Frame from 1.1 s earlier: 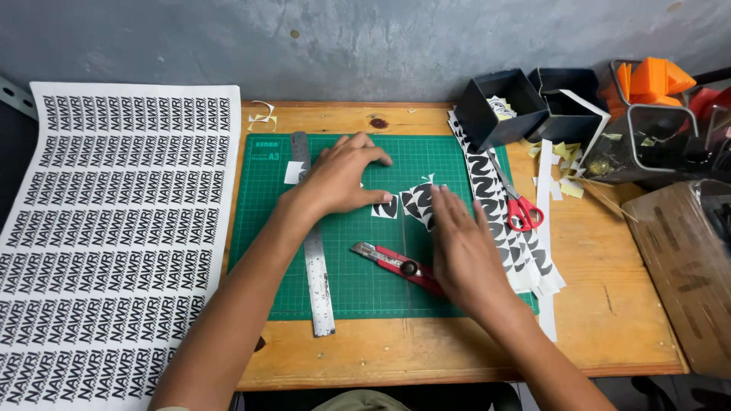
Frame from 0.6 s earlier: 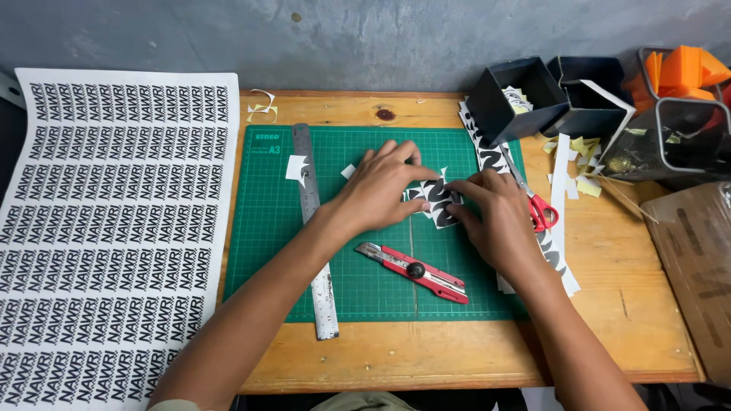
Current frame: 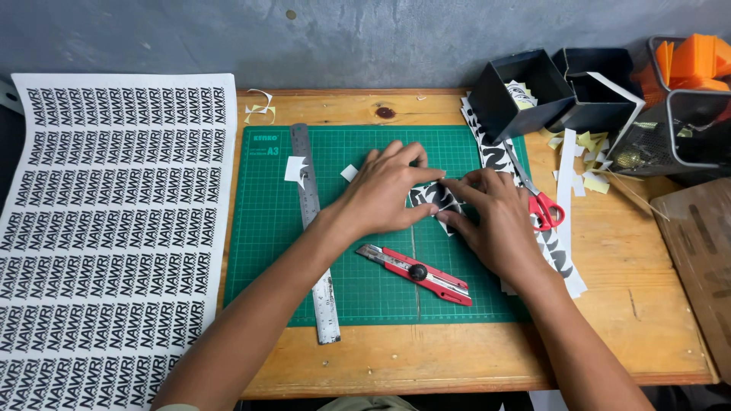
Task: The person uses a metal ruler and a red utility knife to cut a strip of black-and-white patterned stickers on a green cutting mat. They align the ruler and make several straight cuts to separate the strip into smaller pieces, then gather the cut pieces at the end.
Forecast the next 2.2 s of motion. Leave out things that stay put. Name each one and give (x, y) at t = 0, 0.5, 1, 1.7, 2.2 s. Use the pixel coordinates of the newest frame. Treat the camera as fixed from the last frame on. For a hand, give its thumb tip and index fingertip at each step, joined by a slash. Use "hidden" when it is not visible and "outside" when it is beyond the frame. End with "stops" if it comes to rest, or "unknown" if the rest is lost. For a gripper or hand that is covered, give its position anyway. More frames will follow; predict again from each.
bunch of cut black-and-white stickers: (439, 200) (446, 191) (452, 192) (463, 193) (440, 200)
single black-and-white sticker: hidden hidden hidden (410, 176) (429, 193)
left hand: (430, 211)/(437, 180) (445, 185)/(447, 167) (379, 138)/(407, 99) (405, 166)/(404, 171) (434, 183)/(424, 196)
right hand: (445, 218)/(445, 183) (455, 191)/(458, 185) (461, 190)/(458, 187) (478, 184)/(470, 185) (448, 208)/(453, 182)

